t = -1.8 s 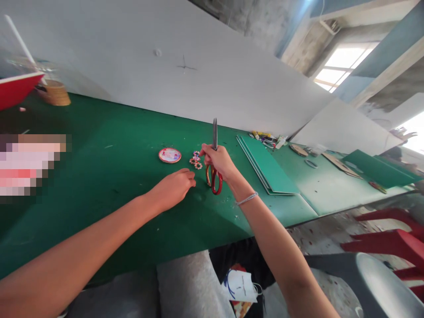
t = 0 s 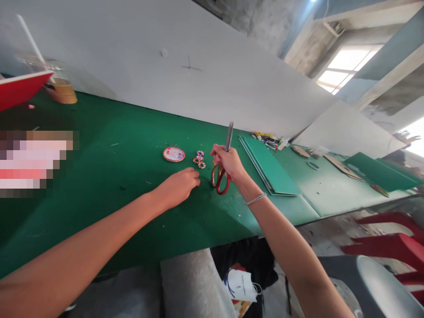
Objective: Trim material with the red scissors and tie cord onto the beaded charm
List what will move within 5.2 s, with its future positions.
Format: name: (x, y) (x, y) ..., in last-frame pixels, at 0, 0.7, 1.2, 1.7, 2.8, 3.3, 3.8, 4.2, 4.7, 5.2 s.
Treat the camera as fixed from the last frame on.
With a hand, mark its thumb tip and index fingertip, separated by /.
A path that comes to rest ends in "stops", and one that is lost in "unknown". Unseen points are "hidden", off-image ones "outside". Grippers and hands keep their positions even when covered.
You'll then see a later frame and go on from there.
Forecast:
red-handled scissors: (225, 161) (228, 162) (226, 161) (213, 161) (214, 162) (215, 153) (209, 162) (206, 158) (204, 162) (202, 160)
left hand: (193, 183)/(195, 190) (187, 180)/(190, 185) (186, 181)/(187, 188) (188, 183)/(188, 188) (185, 182)/(189, 188) (185, 183)/(189, 188) (182, 183)/(184, 189) (182, 185)/(183, 189) stops
right hand: (211, 143)/(212, 155) (215, 145)/(215, 157) (214, 142)/(214, 155) (199, 145)/(198, 158) (201, 145)/(200, 156) (199, 138)/(199, 149) (192, 146)/(193, 159) (189, 139)/(189, 152) (189, 143)/(187, 156) (189, 139)/(188, 152)

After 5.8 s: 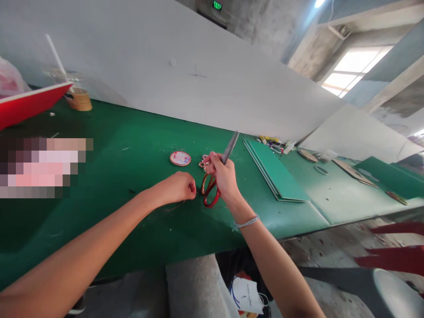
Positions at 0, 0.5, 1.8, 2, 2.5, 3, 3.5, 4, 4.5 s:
red-handled scissors: (220, 170) (232, 163) (236, 173) (237, 172) (221, 164) (225, 156) (210, 166) (236, 171) (248, 170)
left hand: (191, 194)/(191, 197) (194, 186)/(195, 189) (194, 189)/(196, 194) (193, 190)/(196, 196) stops
right hand: (210, 150)/(207, 163) (222, 143)/(217, 156) (230, 152)/(227, 164) (230, 153)/(227, 164) (211, 141)/(208, 156) (210, 139)/(208, 154) (197, 144)/(197, 160) (223, 153)/(222, 166) (238, 150)/(235, 163)

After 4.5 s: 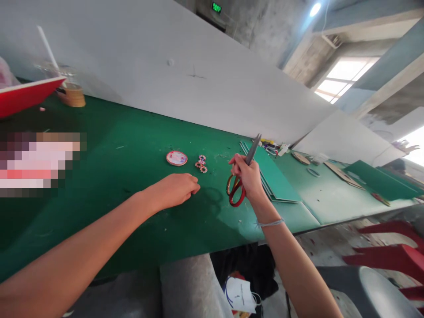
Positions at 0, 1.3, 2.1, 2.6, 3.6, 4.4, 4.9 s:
red-handled scissors: (244, 170) (242, 177) (244, 179) (241, 180) (219, 169) (222, 169) (218, 170)
right hand: (235, 151)/(231, 164) (232, 158)/(232, 171) (234, 162)/(233, 173) (231, 162)/(228, 175) (204, 151)/(205, 164) (214, 147)/(211, 160) (207, 150)/(205, 163)

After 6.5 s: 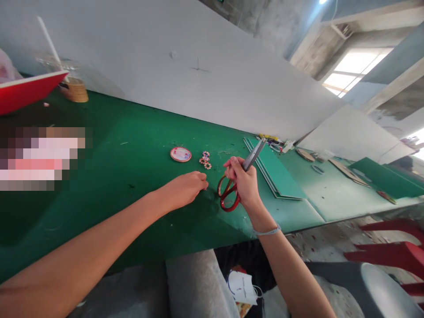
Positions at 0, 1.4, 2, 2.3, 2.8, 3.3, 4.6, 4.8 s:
red-handled scissors: (240, 175) (244, 164) (227, 164) (230, 156) (221, 162) (242, 169) (220, 154) (216, 157)
right hand: (232, 155)/(228, 168) (240, 142)/(231, 155) (218, 142)/(216, 156) (218, 136)/(216, 151) (212, 138)/(211, 153) (230, 149)/(229, 162) (205, 135)/(207, 150) (202, 143)/(202, 156)

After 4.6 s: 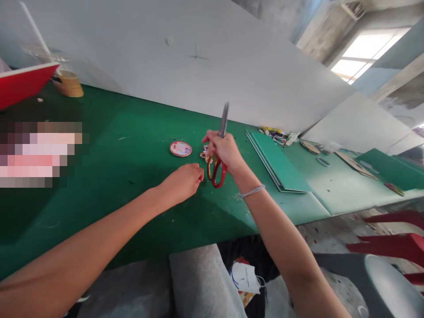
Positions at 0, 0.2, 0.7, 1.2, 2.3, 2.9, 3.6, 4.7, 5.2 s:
red-handled scissors: (221, 147) (217, 151) (242, 147) (222, 154) (220, 154) (230, 157) (237, 154) (224, 155) (231, 152)
right hand: (205, 126)/(207, 143) (202, 135)/(202, 149) (233, 123)/(229, 138) (207, 139)/(206, 152) (206, 131)/(205, 148) (218, 136)/(216, 151) (226, 132)/(224, 147) (207, 136)/(208, 151) (217, 128)/(215, 146)

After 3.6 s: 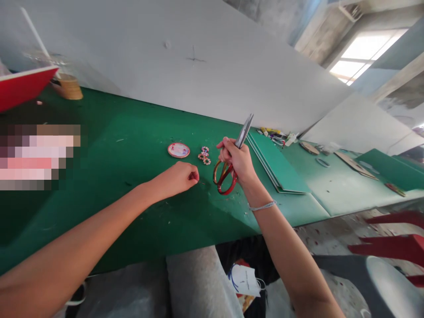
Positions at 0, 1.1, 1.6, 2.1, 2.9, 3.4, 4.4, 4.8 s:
red-handled scissors: (234, 155) (220, 157) (227, 154) (214, 158) (212, 156) (220, 150) (236, 162) (235, 157)
right hand: (223, 134)/(220, 149) (203, 138)/(205, 153) (213, 130)/(211, 148) (199, 138)/(199, 154) (198, 132)/(197, 147) (201, 131)/(199, 148) (227, 142)/(223, 155) (224, 138)/(219, 152)

